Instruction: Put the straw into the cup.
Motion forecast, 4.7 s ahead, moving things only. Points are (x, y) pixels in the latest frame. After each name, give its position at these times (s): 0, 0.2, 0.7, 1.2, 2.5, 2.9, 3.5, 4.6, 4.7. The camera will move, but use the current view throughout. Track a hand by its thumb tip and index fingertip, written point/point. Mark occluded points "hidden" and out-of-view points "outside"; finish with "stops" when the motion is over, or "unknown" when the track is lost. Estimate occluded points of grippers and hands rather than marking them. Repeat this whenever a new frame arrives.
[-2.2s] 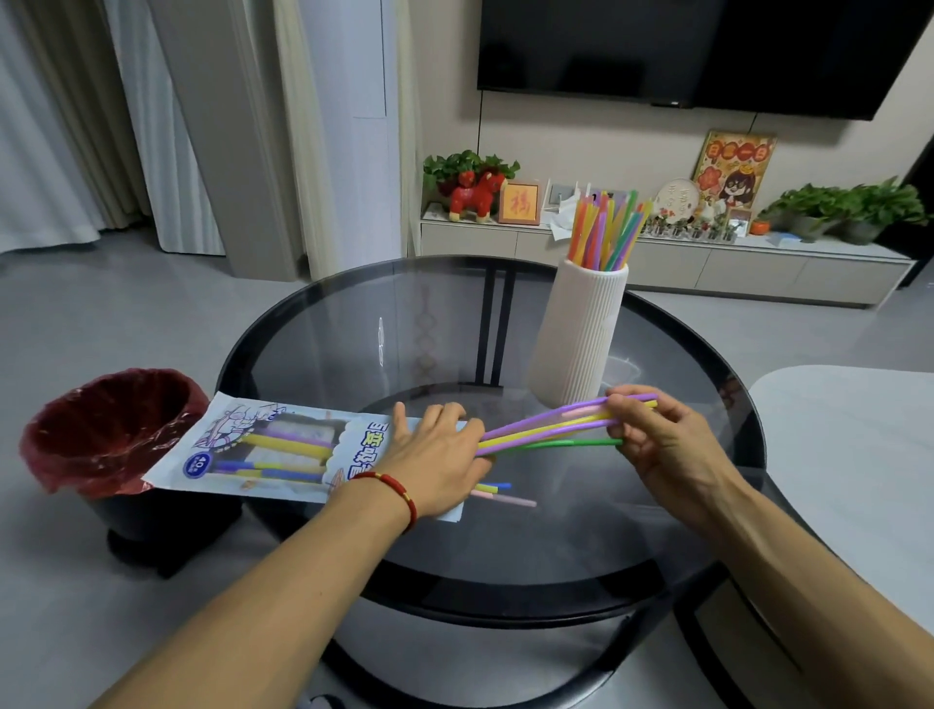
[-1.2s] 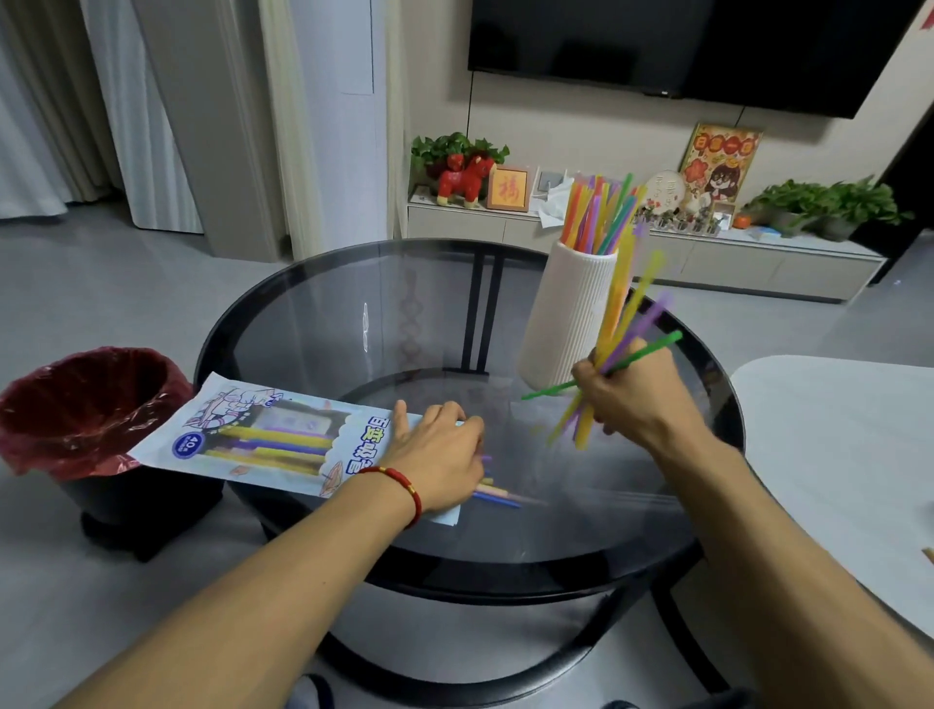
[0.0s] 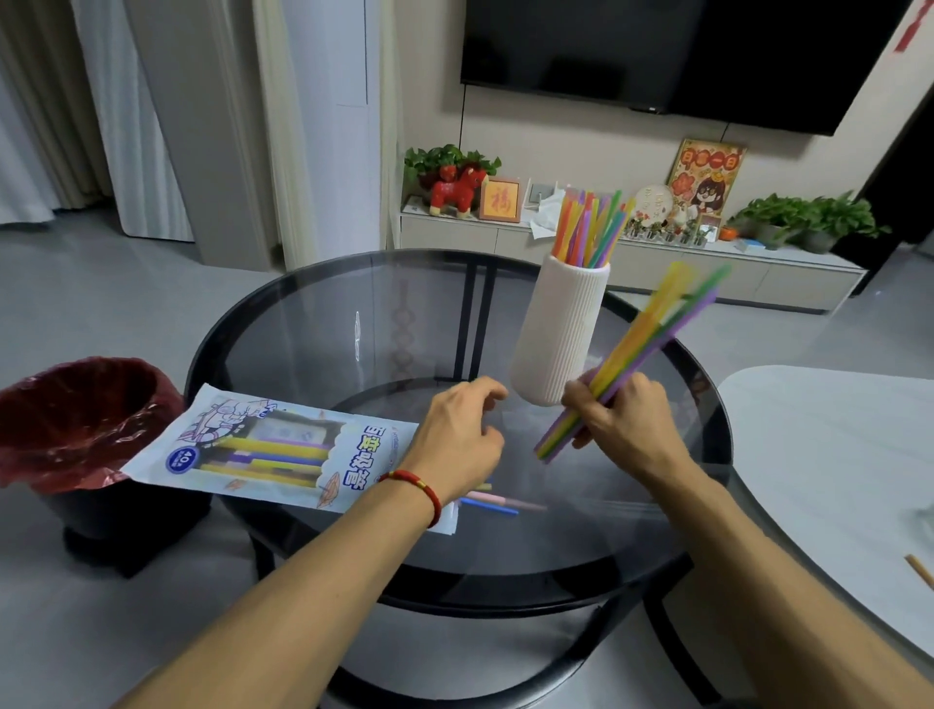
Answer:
yellow, purple and green straw bunch: (628, 363) (731, 308) (699, 162) (633, 153) (588, 231) hidden hidden hidden hidden
blue, purple and yellow straw bunch: hidden hidden hidden hidden hidden hidden (471, 489) (540, 456) (600, 444)
light blue plastic straw wrapper: (292, 456) (292, 456) (292, 456) (292, 456) (292, 456) (292, 456) (292, 456) (309, 441) (307, 445)
left hand: (488, 425)/(506, 389) (489, 398)/(496, 349) (499, 410)/(507, 340) (492, 406)/(501, 341) (480, 397)/(484, 338) (477, 401)/(483, 342) (442, 544)/(459, 409) (507, 455)/(494, 443) (517, 448)/(500, 446)
right hand: (571, 384)/(568, 406) (650, 295)/(637, 307) (620, 204)/(615, 231) (599, 154)/(617, 179) (582, 185)/(616, 104) (585, 192)/(583, 175) (499, 444)/(501, 433) (631, 458)/(603, 483) (705, 434)/(622, 440)

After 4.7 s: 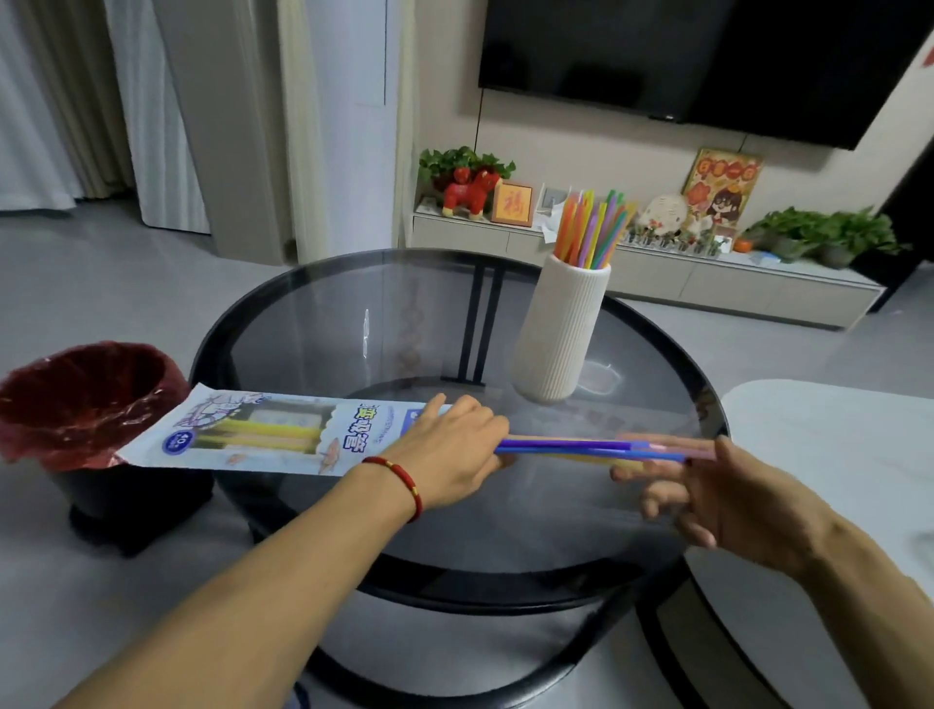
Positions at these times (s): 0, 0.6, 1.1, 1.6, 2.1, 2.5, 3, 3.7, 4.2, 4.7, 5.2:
blue, purple and yellow straw bunch: (591, 447) (604, 402) (579, 366) (589, 372) (582, 375) (601, 359) (606, 367) (707, 149) (703, 169) (718, 198) (691, 169)
light blue plastic straw wrapper: (304, 434) (283, 453) (270, 450) stops
left hand: (511, 447)/(494, 445) (515, 467)/(497, 445) (484, 475)/(491, 449) (488, 472)/(495, 447) (487, 471)/(497, 449) (488, 470)/(498, 447) (494, 452)/(503, 433) (487, 421)/(498, 401) (487, 417)/(496, 400) (545, 355)/(520, 310) (607, 287)/(570, 260)
right hand: (696, 441)/(615, 444) (585, 383)/(566, 408) (559, 375)/(572, 395) (555, 365)/(567, 374) (535, 393)/(554, 394) (550, 379)/(549, 404) (558, 385)/(560, 404) (646, 187)/(627, 220) (651, 199)/(651, 213) (662, 219)/(657, 228) (639, 195)/(626, 229)

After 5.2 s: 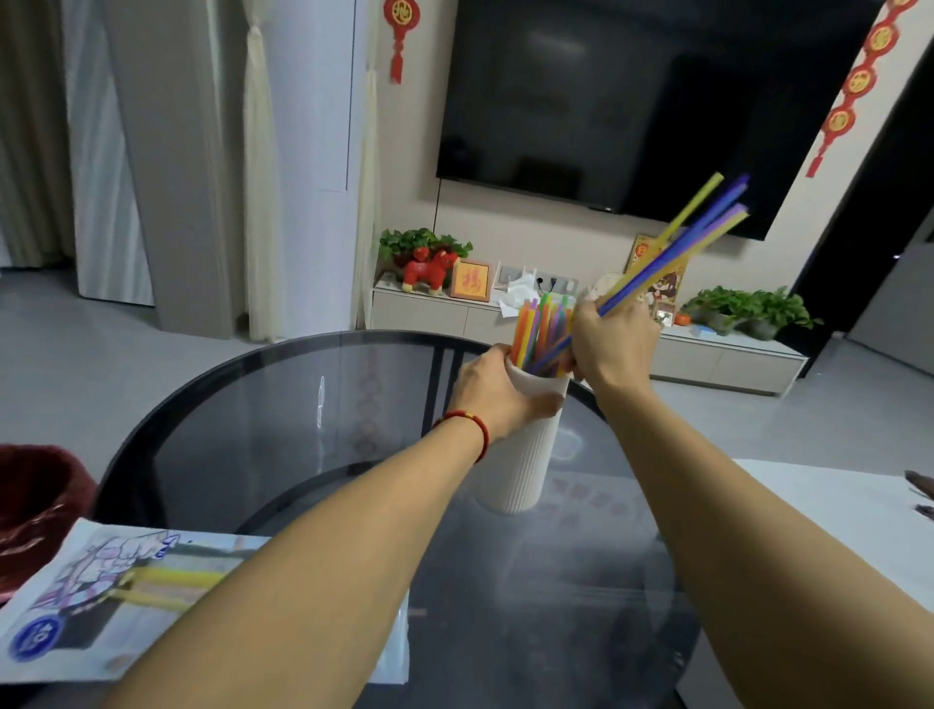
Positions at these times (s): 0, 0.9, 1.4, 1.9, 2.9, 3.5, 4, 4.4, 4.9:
blue, purple and yellow straw bunch: (639, 281) (543, 366) hidden hidden hidden hidden hidden hidden hidden
yellow and pink straw bunch: (172, 588) (172, 588) (172, 588) (222, 537) (333, 505) (490, 551) (649, 583) (594, 528) (561, 506)
light blue plastic straw wrapper: (182, 599) (182, 599) (182, 599) (249, 557) (288, 414) (216, 528) (216, 559) stops
left hand: (568, 391)/(530, 359) (564, 405)/(528, 375) outside/(390, 529) (369, 670)/(429, 528) (399, 522)/(474, 480) (303, 609)/(385, 471) (490, 583)/(499, 552) (508, 601)/(526, 575) (442, 550)/(465, 534)
right hand: (593, 301)/(583, 333) (550, 301)/(535, 300) (472, 536)/(481, 567) (479, 553)/(444, 609) (447, 552)/(408, 578) (549, 539)/(540, 537) (675, 532)/(650, 520) (539, 507)/(540, 544) (523, 508)/(534, 543)

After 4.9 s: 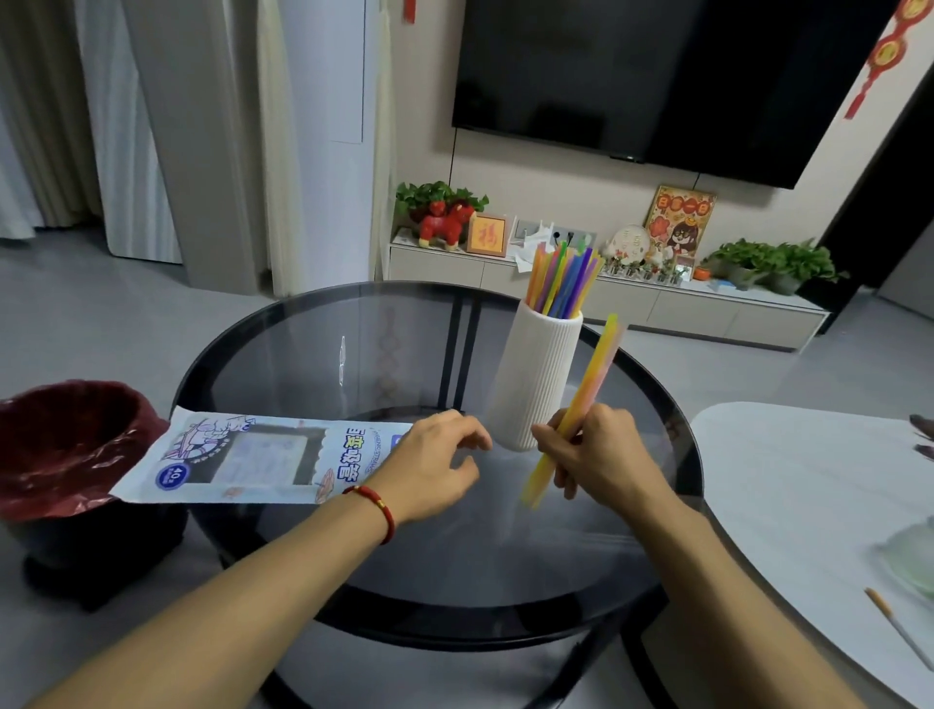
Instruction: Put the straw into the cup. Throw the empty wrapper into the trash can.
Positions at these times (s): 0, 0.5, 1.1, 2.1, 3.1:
yellow and pink straw bunch: (575, 412) (708, 215) (577, 262) hidden hidden
light blue plastic straw wrapper: (277, 460) (277, 460) (277, 460) (277, 460) (34, 439)
left hand: (471, 455)/(490, 444) (578, 340)/(515, 269) (575, 318)/(543, 293) (509, 357)/(470, 303) (119, 457)/(115, 444)
right hand: (541, 423)/(550, 452) (635, 224)/(620, 251) (558, 197)/(606, 171) (579, 295)/(565, 272) (196, 437)/(186, 461)

